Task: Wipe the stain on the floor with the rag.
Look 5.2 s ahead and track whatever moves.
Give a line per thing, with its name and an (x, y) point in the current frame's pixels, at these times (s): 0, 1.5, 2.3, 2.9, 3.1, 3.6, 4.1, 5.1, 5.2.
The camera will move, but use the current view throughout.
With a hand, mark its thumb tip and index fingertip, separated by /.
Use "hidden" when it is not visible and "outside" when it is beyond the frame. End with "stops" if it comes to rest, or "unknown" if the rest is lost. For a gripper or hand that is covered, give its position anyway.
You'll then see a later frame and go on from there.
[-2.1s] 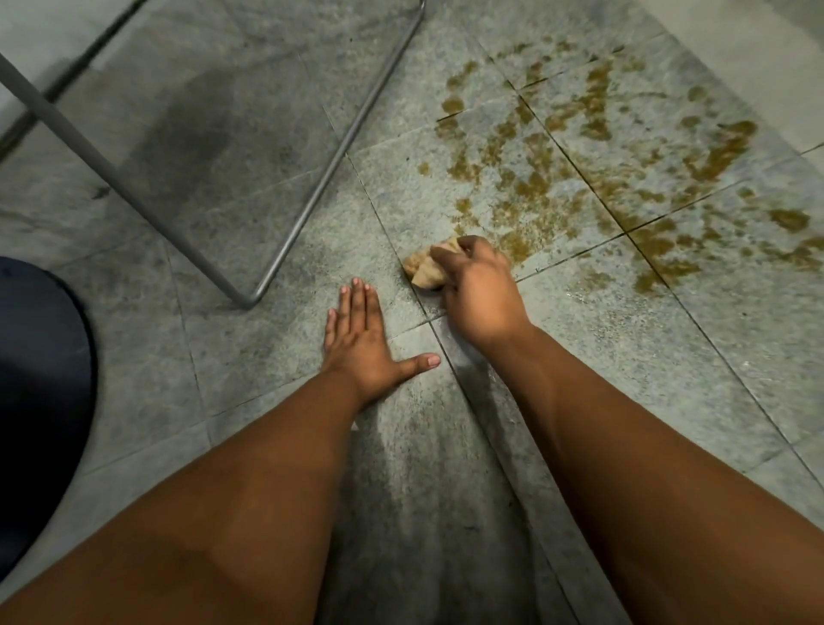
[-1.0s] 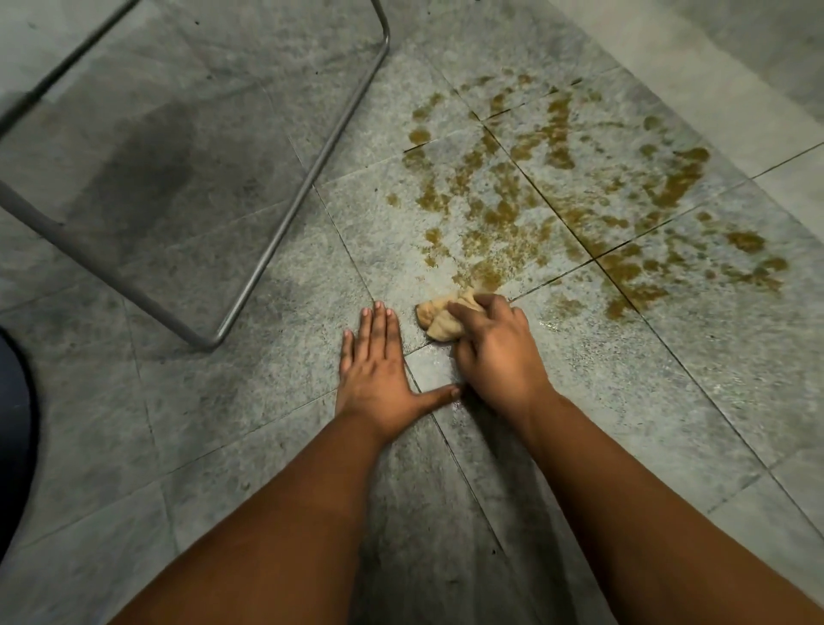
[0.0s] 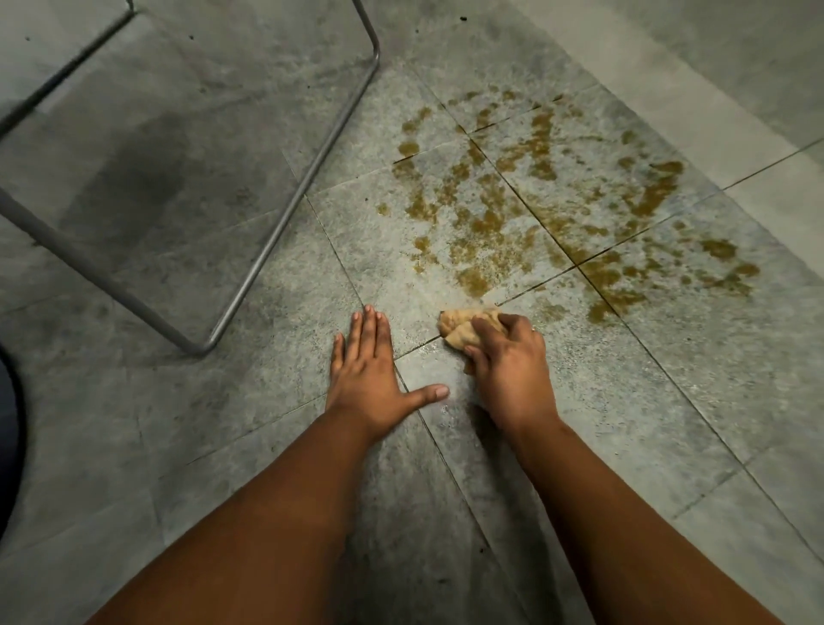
tan cleaning rag: (469, 327) (465, 267) (457, 227) (427, 229) (440, 263) (430, 264) (456, 255) (461, 313) (459, 314)
left hand: (448, 381)/(379, 307) (427, 293)/(391, 254) (417, 288)/(391, 254) (426, 290)/(391, 254) (430, 288)/(389, 252) (431, 292)/(389, 255) (433, 294)/(390, 253) (439, 366)/(399, 311) (443, 358)/(404, 306)
right hand: (472, 344)/(479, 315) (463, 279)/(470, 253) (457, 240)/(464, 215) (427, 243)/(426, 221) (439, 276)/(435, 254) (434, 277)/(427, 254) (461, 265)/(458, 243) (466, 321)/(460, 300) (467, 326)/(459, 300)

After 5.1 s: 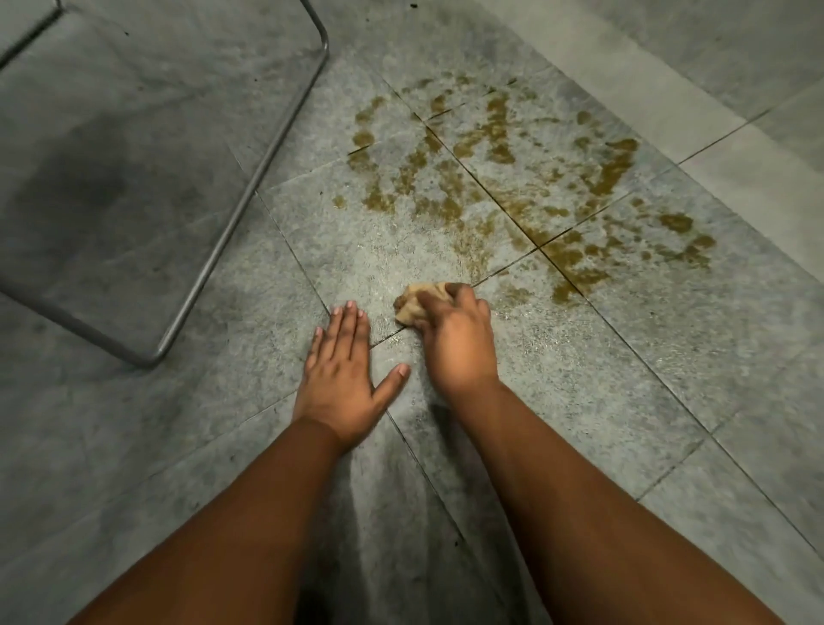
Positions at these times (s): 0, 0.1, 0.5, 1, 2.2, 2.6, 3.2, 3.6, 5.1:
tan cleaning rag: (422, 303) (421, 304) (476, 309) (508, 299) (572, 254) (565, 273) (554, 299) (552, 329) (484, 298)
left hand: (402, 358)/(358, 305) (405, 350)/(363, 300) (430, 335)/(395, 286) (481, 321)/(451, 273) (525, 314)/(504, 268) (524, 313)/(501, 267) (514, 310)/(496, 266) (499, 329)/(489, 316) (452, 332)/(444, 309)
right hand: (428, 311)/(421, 290) (430, 315)/(420, 290) (484, 322)/(480, 295) (513, 311)/(514, 284) (577, 265)/(584, 245) (570, 285)/(579, 262) (558, 312)/(563, 289) (572, 305)/(567, 317) (465, 310)/(483, 284)

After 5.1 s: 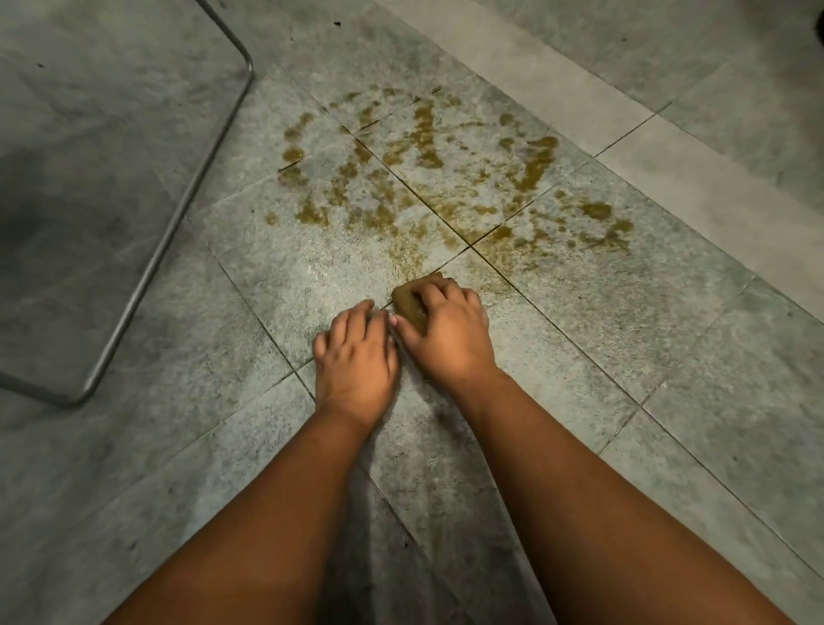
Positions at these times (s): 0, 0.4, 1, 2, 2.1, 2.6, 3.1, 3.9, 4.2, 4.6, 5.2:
tan cleaning rag: (416, 299) (417, 265) (411, 273) (403, 281) (406, 291) (430, 289) (493, 293) (511, 281) (513, 231) (509, 252) (491, 238)
left hand: (389, 336)/(381, 314) (371, 291)/(357, 266) (368, 276)/(355, 250) (365, 274)/(354, 250) (364, 273)/(354, 250) (364, 276)/(354, 250) (371, 273)/(354, 245) (458, 274)/(446, 246) (454, 277)/(444, 252) stops
right hand: (397, 313)/(415, 286) (420, 281)/(417, 244) (421, 299)/(404, 267) (408, 310)/(387, 287) (416, 312)/(394, 294) (442, 307)/(421, 286) (494, 309)/(482, 298) (503, 311)/(499, 276) (511, 255)/(509, 223) (506, 277)/(505, 244) (494, 257)/(490, 228)

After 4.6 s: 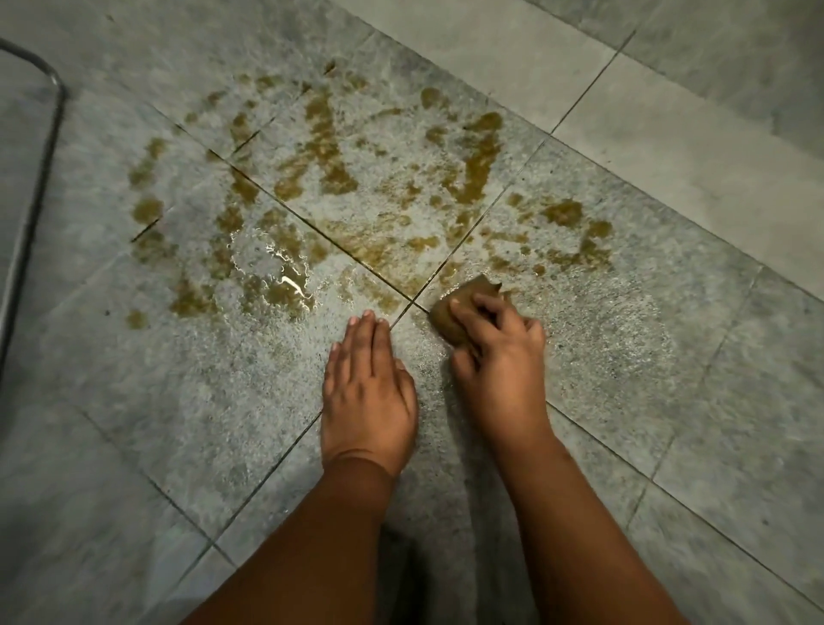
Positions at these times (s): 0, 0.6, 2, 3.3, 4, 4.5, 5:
tan cleaning rag: (462, 309) (436, 292) (428, 291) (484, 256) (483, 361) (517, 353) (640, 177)
left hand: (396, 360)/(378, 319) (395, 362)/(376, 320) (392, 360)/(366, 319) (393, 359)/(367, 318) (393, 359)/(366, 315) (383, 411)/(349, 353) (506, 289)/(442, 221)
right hand: (463, 344)/(455, 298) (444, 318)/(431, 277) (420, 308)/(427, 276) (472, 278)/(482, 243) (471, 383)/(474, 344) (475, 356)/(493, 347) (649, 186)/(625, 155)

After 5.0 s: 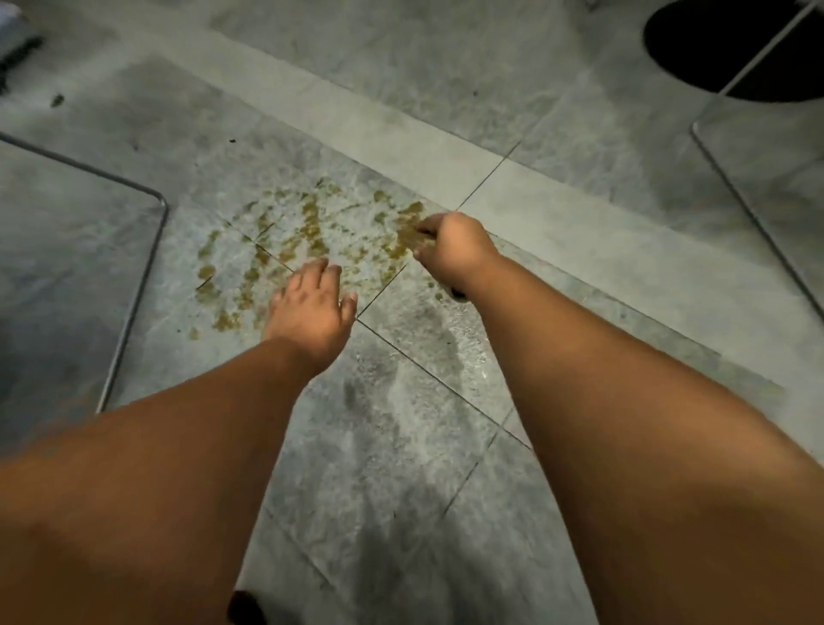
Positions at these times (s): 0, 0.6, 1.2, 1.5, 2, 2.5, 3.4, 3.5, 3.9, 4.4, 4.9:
tan cleaning rag: (418, 240) (451, 280) (443, 286) (452, 242) (440, 255) (453, 264) (475, 290) (472, 288) (463, 262) (443, 241) (432, 245)
left hand: (351, 290)/(332, 264) (416, 304)/(407, 279) (422, 298)/(414, 273) stops
right hand: (414, 243)/(416, 230) (445, 294)/(451, 269) (446, 303)/(437, 282) (453, 262)/(448, 242) (439, 272)/(431, 252) (457, 283)/(447, 259) (473, 310)/(472, 282) (472, 304)/(472, 279) (466, 274)/(461, 253) (449, 256)/(439, 239) (434, 258)/(426, 242)

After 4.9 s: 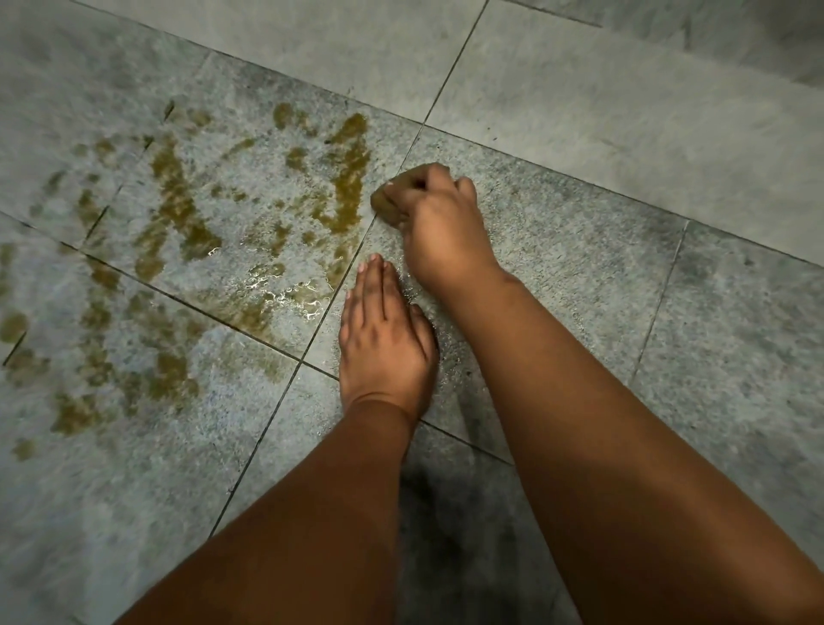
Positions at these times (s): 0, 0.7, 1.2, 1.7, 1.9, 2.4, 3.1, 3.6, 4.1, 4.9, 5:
tan cleaning rag: (400, 195) (438, 260) (431, 230) (457, 376) (368, 406) (315, 438) (336, 291) (334, 247) (325, 178) (346, 202) (355, 209)
left hand: (411, 305)/(382, 259) (409, 306)/(381, 261) (405, 306)/(380, 259) (352, 350)/(326, 292) (268, 444)/(232, 387) (195, 491)/(158, 438) (305, 351)/(276, 302) (313, 352)/(307, 302) (314, 354)/(307, 304) stops
right hand: (410, 219)/(389, 191) (442, 295)/(421, 257) (440, 257)/(413, 231) (470, 411)/(432, 377) (353, 419)/(339, 395) (337, 466)/(295, 431) (353, 314)/(325, 282) (352, 272)/(318, 241) (333, 203)/(315, 170) (359, 224)/(339, 187) (369, 232)/(350, 192)

